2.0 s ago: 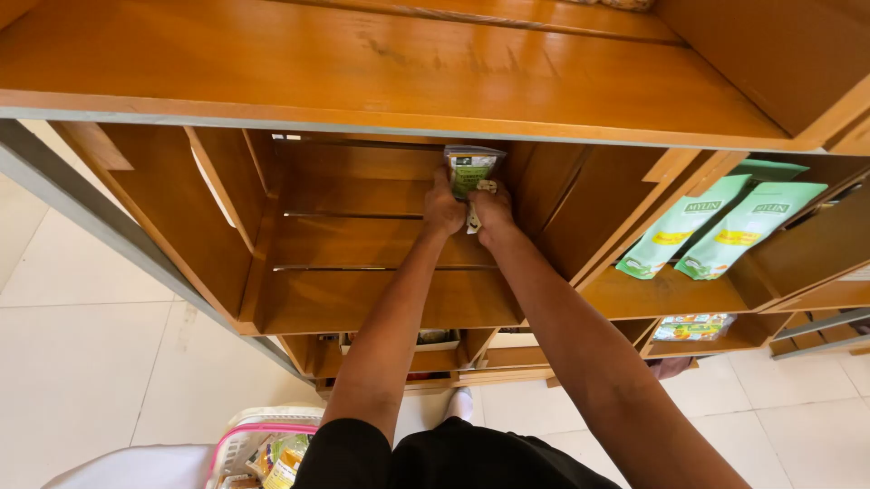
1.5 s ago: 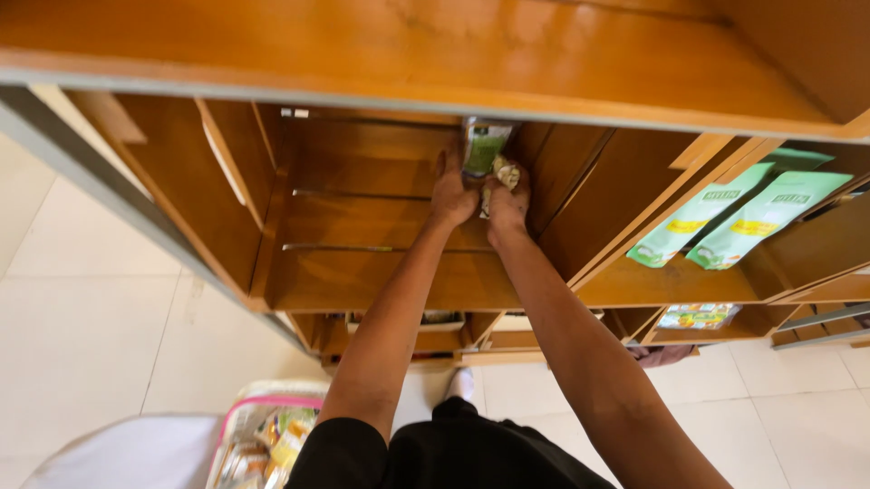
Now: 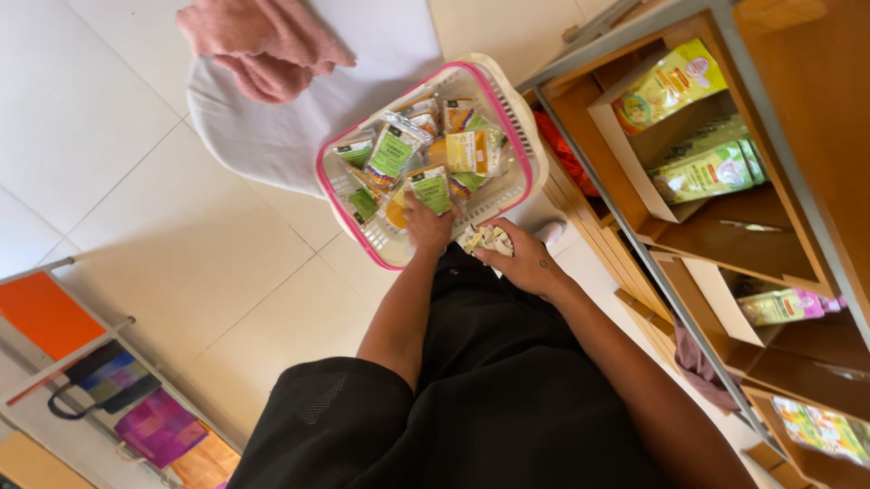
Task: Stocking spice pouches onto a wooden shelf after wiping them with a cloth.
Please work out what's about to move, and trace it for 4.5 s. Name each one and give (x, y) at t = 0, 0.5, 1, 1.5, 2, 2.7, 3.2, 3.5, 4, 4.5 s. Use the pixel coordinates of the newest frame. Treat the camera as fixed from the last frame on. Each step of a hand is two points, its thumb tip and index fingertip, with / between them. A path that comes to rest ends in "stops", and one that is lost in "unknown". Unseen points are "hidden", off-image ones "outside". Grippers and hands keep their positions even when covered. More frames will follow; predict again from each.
yellow patterned cloth: (487, 240) (566, 231) (730, 249) (678, 291) (819, 253) (848, 317) outside (714, 316) (822, 283) (750, 291)
green-label turmeric pouch: (431, 193) (490, 194) (674, 234) (717, 251) (694, 303) (742, 312) (732, 294) (714, 288) (711, 310) (715, 271)
left hand: (455, 212)/(407, 193) (496, 221)/(487, 184) (663, 222)/(683, 207) (669, 196)/(710, 229) (702, 274)/(714, 274) (749, 307)/(770, 241) (719, 258)/(755, 248) (671, 236)/(719, 288) (712, 280)/(746, 277) (665, 216)/(725, 239)
right hand: (477, 253)/(480, 231) (554, 241)/(562, 217) (697, 265)/(751, 224) (648, 309)/(678, 278) (783, 280)/(818, 242) (814, 311)/(864, 305) (864, 395)/outside (689, 341)/(719, 317) (788, 311)/(830, 275) (718, 322)/(732, 283)

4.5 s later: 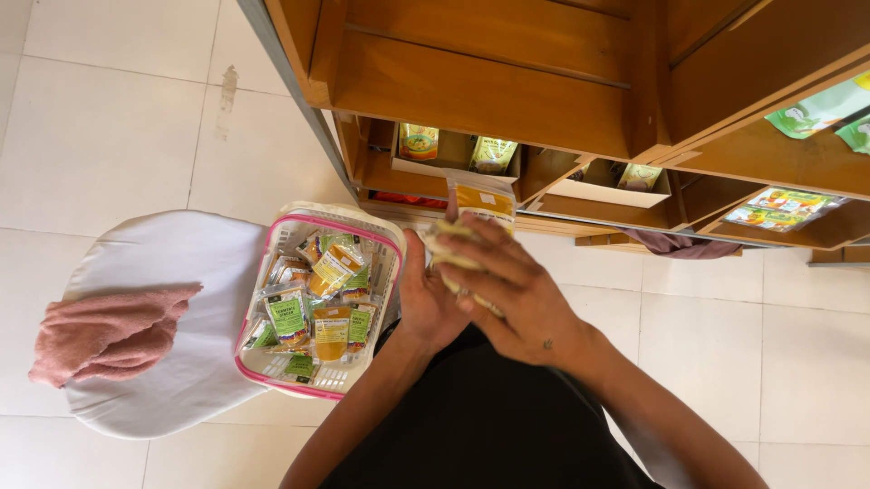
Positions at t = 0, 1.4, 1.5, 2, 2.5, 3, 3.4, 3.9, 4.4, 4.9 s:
yellow patterned cloth: (458, 255) (629, 57) (637, 24) outside outside (385, 203) (349, 287) (377, 285) (383, 268) (411, 254)
green-label turmeric pouch: (480, 224) outside outside outside outside stops
green-label turmeric pouch: (334, 270) (334, 270) (334, 270) (334, 270) (334, 270) (334, 270) (334, 270) (331, 245) (323, 245) (398, 242)
left hand: (401, 234)/(457, 203) (583, 49)/outside (594, 23)/outside outside outside (388, 243)/(382, 232) (342, 279)/(316, 261) (330, 253)/(313, 234) (340, 251)/(297, 235) (344, 234)/(399, 216)
right hand: (462, 295)/(442, 263) (610, 36)/(614, 15) (619, 3)/outside outside outside (371, 209)/(368, 188) (341, 302)/(333, 285) (369, 298)/(365, 280) (371, 281)/(368, 263) (402, 260)/(394, 239)

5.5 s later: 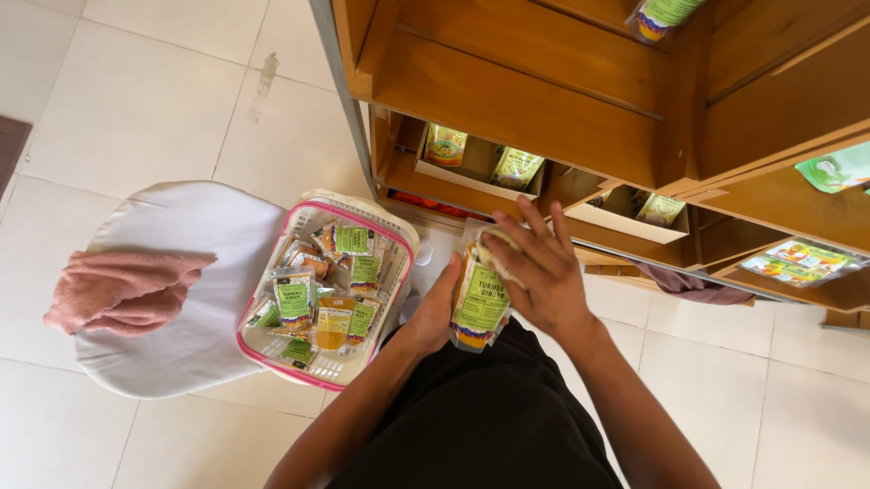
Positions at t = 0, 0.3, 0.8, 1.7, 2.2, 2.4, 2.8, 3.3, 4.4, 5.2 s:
yellow patterned cloth: (495, 247) (552, 227) (495, 242) (544, 280) (521, 271) (542, 211) (485, 241) (525, 286) (664, 161) (664, 53)
green-label turmeric pouch: (483, 296) (504, 293) (513, 267) (490, 224) (510, 247) (525, 274) (515, 223) (495, 219) (651, 113) outside
left hand: (454, 257)/(501, 268) (467, 262)/(521, 274) (486, 252)/(517, 242) (455, 202)/(508, 185) (466, 211)/(519, 207) (485, 236)/(535, 232) (450, 213)/(512, 202) (434, 197)/(492, 172) (621, 135)/(635, 88) (650, 29)/outside
right hand: (498, 263)/(486, 237) (547, 227)/(546, 206) (494, 257)/(485, 222) (547, 270)/(550, 241) (518, 285)/(502, 243) (542, 223)/(535, 180) (484, 252)/(476, 203) (518, 295)/(508, 252) (654, 141)/(668, 116) (683, 27)/(709, 1)

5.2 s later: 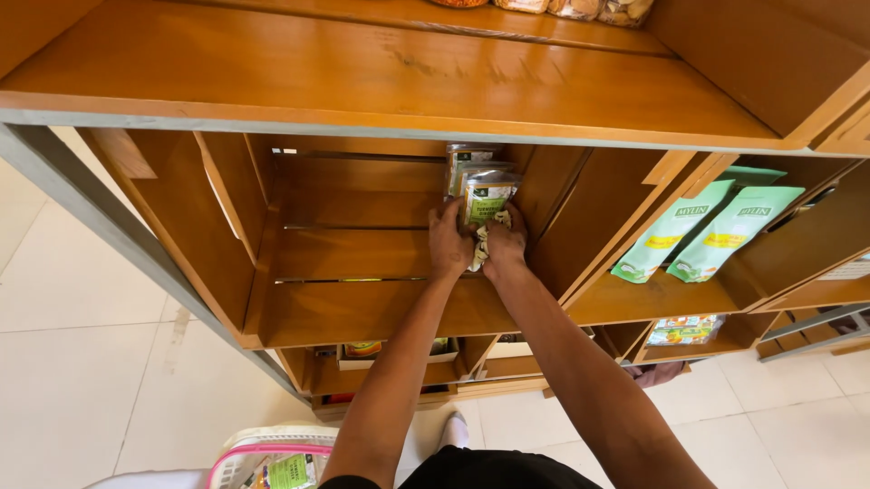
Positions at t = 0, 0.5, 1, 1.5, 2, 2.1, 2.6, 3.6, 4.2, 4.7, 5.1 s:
yellow patterned cloth: (487, 238) (496, 252) (351, 420) outside outside outside (333, 457) (445, 478) (469, 455) (482, 472) outside
green-label turmeric pouch: outside outside outside outside outside outside outside (460, 394) (460, 434) (471, 462) (493, 480)
left hand: (469, 227)/(462, 197) (472, 244)/(460, 219) (332, 437)/(323, 418) outside outside outside outside (422, 452)/(461, 425) (426, 462)/(467, 437) (439, 480)/(473, 448) outside
right hand: (489, 222)/(498, 201) (486, 250)/(499, 229) (334, 420)/(332, 409) outside outside outside (325, 454)/(331, 439) outside/(440, 471) (474, 479)/(473, 426) outside/(477, 458) outside

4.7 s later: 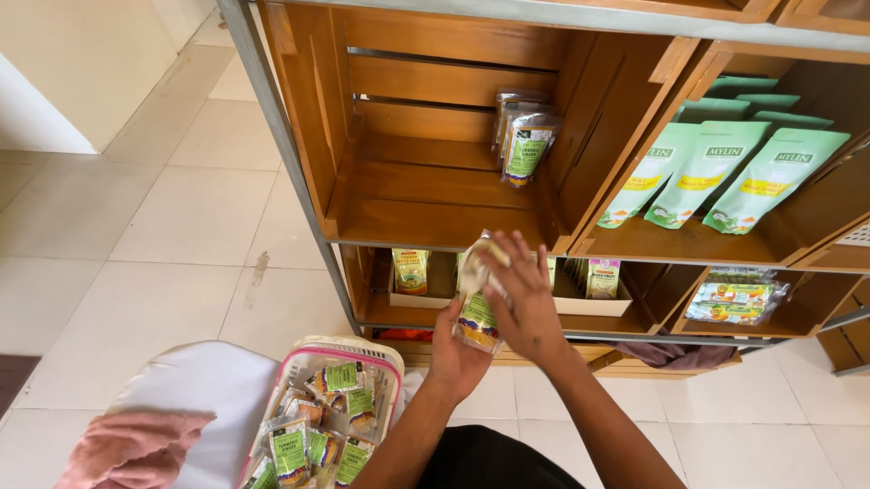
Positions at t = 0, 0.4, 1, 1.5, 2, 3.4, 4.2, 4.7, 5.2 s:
yellow patterned cloth: (480, 265) (497, 338) (562, 323) (499, 346) (528, 308) (539, 164) (541, 171) (338, 255) (245, 455)
green-label turmeric pouch: (480, 304) (497, 314) (531, 342) (502, 385) (494, 285) (520, 148) (513, 149) (482, 164) hidden
left hand: (453, 304)/(481, 290) (461, 327)/(481, 313) (502, 331)/(510, 311) (465, 344)/(524, 335) (468, 280)/(495, 260) (527, 167)/(497, 135) (526, 183)/(485, 144) (344, 263)/(325, 248) (252, 451)/(219, 459)
right hand: (486, 291)/(477, 255) (512, 359)/(508, 322) (579, 332)/(576, 301) (528, 361)/(494, 337) (526, 325)/(529, 290) (525, 171)/(551, 147) (530, 184)/(561, 152) (335, 264)/(337, 238) (262, 454)/(235, 439)

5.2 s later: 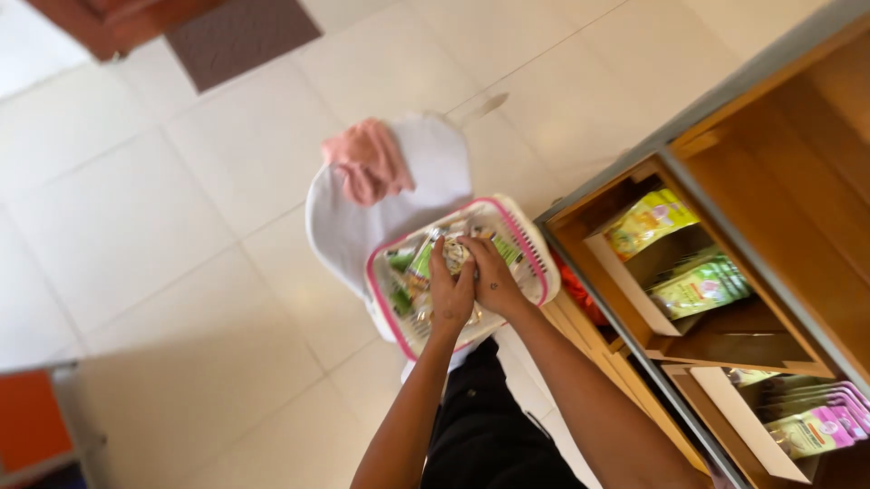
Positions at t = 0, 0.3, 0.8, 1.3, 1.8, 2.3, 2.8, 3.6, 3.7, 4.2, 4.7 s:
yellow patterned cloth: (455, 255) (452, 275) (455, 282) (453, 303) (458, 307) (473, 303) (486, 318) (502, 322) (501, 322) (503, 328) (524, 322)
green-label turmeric pouch: (486, 262) (486, 262) (486, 262) (486, 262) (486, 262) (486, 262) (487, 277) (410, 293) (414, 291) (422, 286) (490, 278)
left hand: (467, 260)/(439, 239) (435, 278)/(403, 269) (446, 283)/(417, 276) (437, 298)/(399, 295) (436, 296)/(404, 300) (460, 293)/(459, 294) (471, 324)/(466, 314) (421, 328)/(423, 301) (424, 324)/(422, 297) (427, 311)/(428, 292) (492, 305)/(483, 272)
right hand: (465, 267)/(461, 238) (454, 291)/(448, 257) (454, 299)/(453, 262) (457, 316)/(455, 285) (461, 315)/(457, 290) (475, 307)/(468, 289) (493, 313)/(481, 297) (515, 315)/(503, 299) (516, 316)/(504, 300) (523, 323)/(508, 304) (540, 317)/(531, 301)

